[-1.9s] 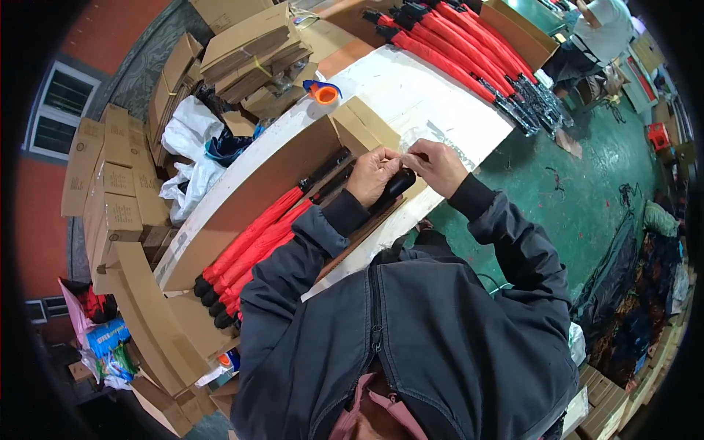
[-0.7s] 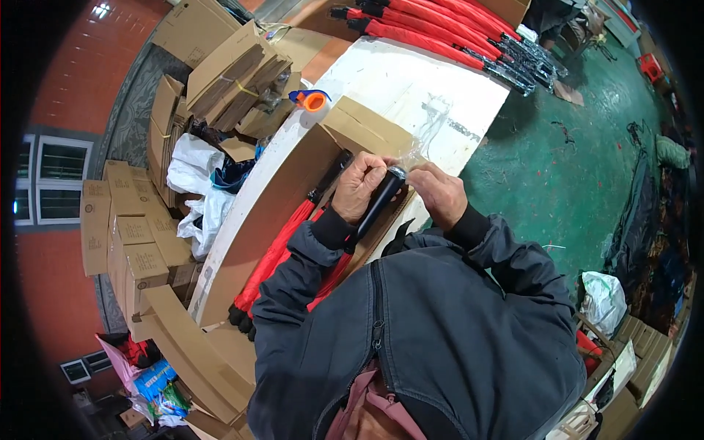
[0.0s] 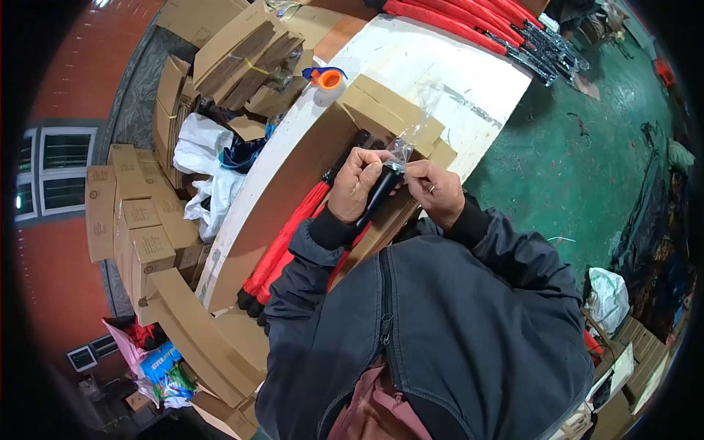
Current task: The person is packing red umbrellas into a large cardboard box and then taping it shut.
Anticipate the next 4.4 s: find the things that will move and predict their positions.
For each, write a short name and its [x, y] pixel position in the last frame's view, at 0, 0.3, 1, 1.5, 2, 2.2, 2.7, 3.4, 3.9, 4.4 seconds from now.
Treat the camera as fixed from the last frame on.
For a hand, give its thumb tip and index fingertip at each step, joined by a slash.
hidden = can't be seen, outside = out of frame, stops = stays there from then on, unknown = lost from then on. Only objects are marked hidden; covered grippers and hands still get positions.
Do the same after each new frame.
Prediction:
single red umbrella with black handle: [352, 244] [352, 240] [331, 252] [351, 259] [354, 267] [352, 265] [334, 281] [339, 246] stops
clear plastic handle sleeve: [415, 126] [400, 120] [382, 143] [387, 192] [402, 188] [410, 180] [397, 193] hidden hidden hidden
left hand: [378, 165]/[379, 165] [371, 169]/[367, 167] [362, 180]/[358, 176] [351, 264]/[346, 261] [337, 287]/[332, 280] [327, 290]/[323, 284] [310, 291]/[305, 285] [448, 29]/[425, 33] [439, 26]/[414, 27] [419, 14]/[403, 9]
right hand: [410, 179]/[409, 173] [402, 176]/[403, 172] [390, 192]/[389, 189] [380, 228]/[379, 223] [399, 209]/[395, 206] [397, 208]/[396, 206] [375, 171]/[365, 158] [470, 21]/[471, 5] [471, 26]/[470, 14] [472, 29]/[465, 4]

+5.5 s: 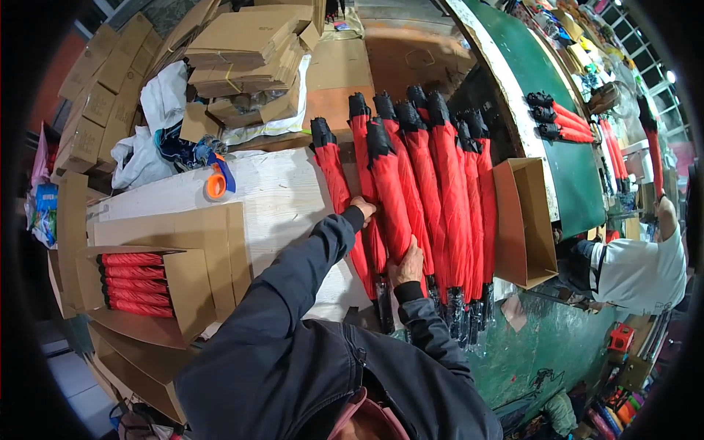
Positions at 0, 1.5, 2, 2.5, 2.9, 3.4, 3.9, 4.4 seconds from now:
bundle of red umbrellas: [380, 209] [364, 224] [372, 232] [369, 235] [354, 221] [337, 241] [321, 180] [184, 231]
left hand: [376, 210]/[368, 210] [346, 235]/[322, 221] [364, 217]/[343, 206] [362, 224]/[352, 206] [350, 206]/[340, 186] [336, 224]/[326, 206] [308, 178]/[272, 153] [159, 201]/[153, 185]
right hand: [394, 257]/[414, 234] [394, 254]/[412, 235] [380, 238]/[397, 213] [375, 235]/[389, 212] [361, 216]/[379, 190] [345, 233]/[346, 219] [337, 174]/[345, 154] [162, 229]/[170, 197]

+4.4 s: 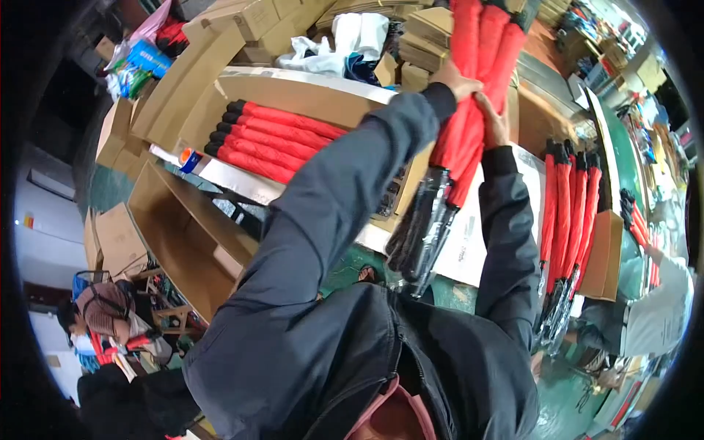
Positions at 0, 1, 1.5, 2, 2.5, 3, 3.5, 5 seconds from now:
bundle of red umbrellas: [468, 115] [341, 50] [283, 62] [265, 119] [286, 142] [278, 138] [281, 145] [277, 146]
left hand: [479, 84]/[468, 72] [348, 16]/[354, 12] [259, 65]/[281, 45] [228, 109]/[259, 93] [276, 138]/[302, 130] [271, 148]/[280, 131] [227, 123]/[225, 127] [214, 141]/[213, 146]
right hand: [481, 99]/[486, 89] [347, 22]/[378, 16] [253, 76]/[282, 66] [223, 122]/[232, 123] [268, 141]/[266, 144] [305, 131]/[315, 118] [303, 156]/[304, 137] [295, 149]/[285, 131]

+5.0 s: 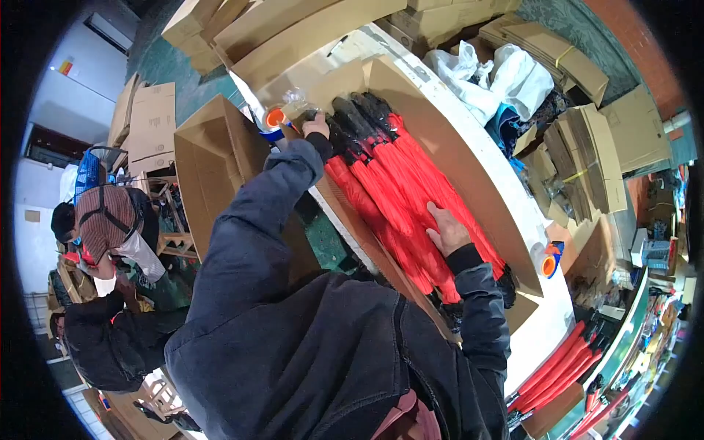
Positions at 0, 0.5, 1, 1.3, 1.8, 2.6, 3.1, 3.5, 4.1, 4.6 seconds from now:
bundle of red umbrellas: [407, 198] [411, 208] [413, 208] [419, 208] [406, 209] [414, 211] [411, 220] [414, 215] [416, 212] [410, 212]
left hand: [328, 119]/[323, 120] [349, 157]/[350, 161] [357, 164]/[354, 168] [392, 214]/[396, 206] [429, 261]/[440, 253] [420, 271]/[429, 267] [371, 218]/[404, 224] [383, 227]/[419, 222] [403, 183]/[420, 152] [325, 105]/[322, 88]
right hand: [431, 232]/[434, 205] [410, 254]/[415, 230] [417, 266]/[424, 244] [450, 268]/[462, 244] [459, 264]/[467, 237] [443, 264]/[447, 259] [460, 246]/[477, 232] [457, 250]/[479, 230] [459, 249]/[479, 229] [464, 247]/[482, 227]

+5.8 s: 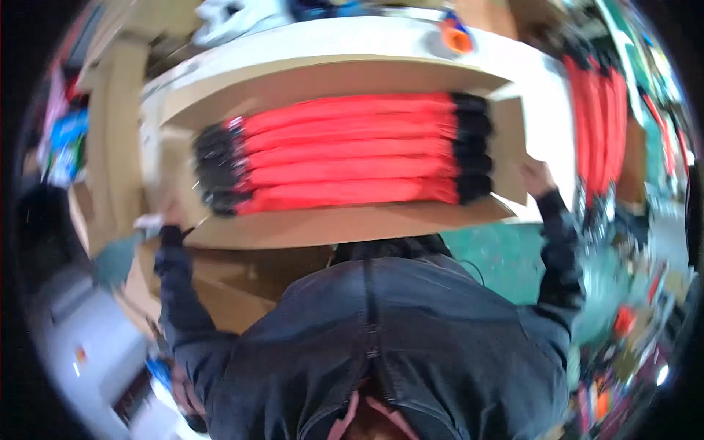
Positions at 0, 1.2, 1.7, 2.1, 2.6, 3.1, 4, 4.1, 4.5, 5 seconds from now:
long cardboard box: [347, 154] [355, 161] [355, 157] [357, 150] [356, 148] [358, 151] [356, 141] [356, 140] [350, 141] [356, 153]
left hand: [177, 202]/[175, 202] [197, 160]/[205, 156] [193, 164]/[214, 167] [194, 146]/[216, 146] [213, 152]/[218, 142] [250, 177]/[228, 154] [254, 185]/[231, 157] [254, 182]/[226, 149] [255, 182]/[226, 147] [315, 207]/[290, 167]
right hand: [521, 165]/[519, 159] [531, 136]/[521, 135] [525, 141]/[522, 143] [530, 130]/[534, 144] [522, 135]/[529, 126] [491, 142]/[496, 122] [492, 161]/[488, 117] [489, 157]/[481, 118] [426, 116]/[410, 92] [365, 115]/[353, 94]

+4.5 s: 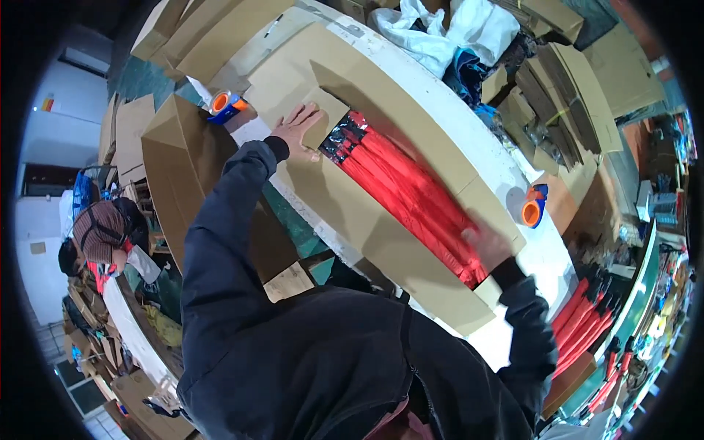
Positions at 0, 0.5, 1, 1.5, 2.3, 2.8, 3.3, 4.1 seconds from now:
long cardboard box: [401, 200] [398, 213] [377, 197] [372, 191] [416, 229] [434, 239] [402, 216] [367, 184]
left hand: [313, 159]/[321, 112] [338, 222]/[354, 180] [343, 225]/[374, 198] [342, 232]/[374, 201] [406, 292]/[431, 273] [438, 312]/[464, 297] [425, 303]/[456, 284] [343, 219]/[365, 196]
right hand: [471, 239]/[476, 214] [434, 198]/[440, 176] [421, 197]/[439, 174] [415, 138]/[419, 121] [446, 210]/[456, 201] [527, 297]/[526, 293] [469, 223]/[476, 200] [388, 162]/[387, 130]

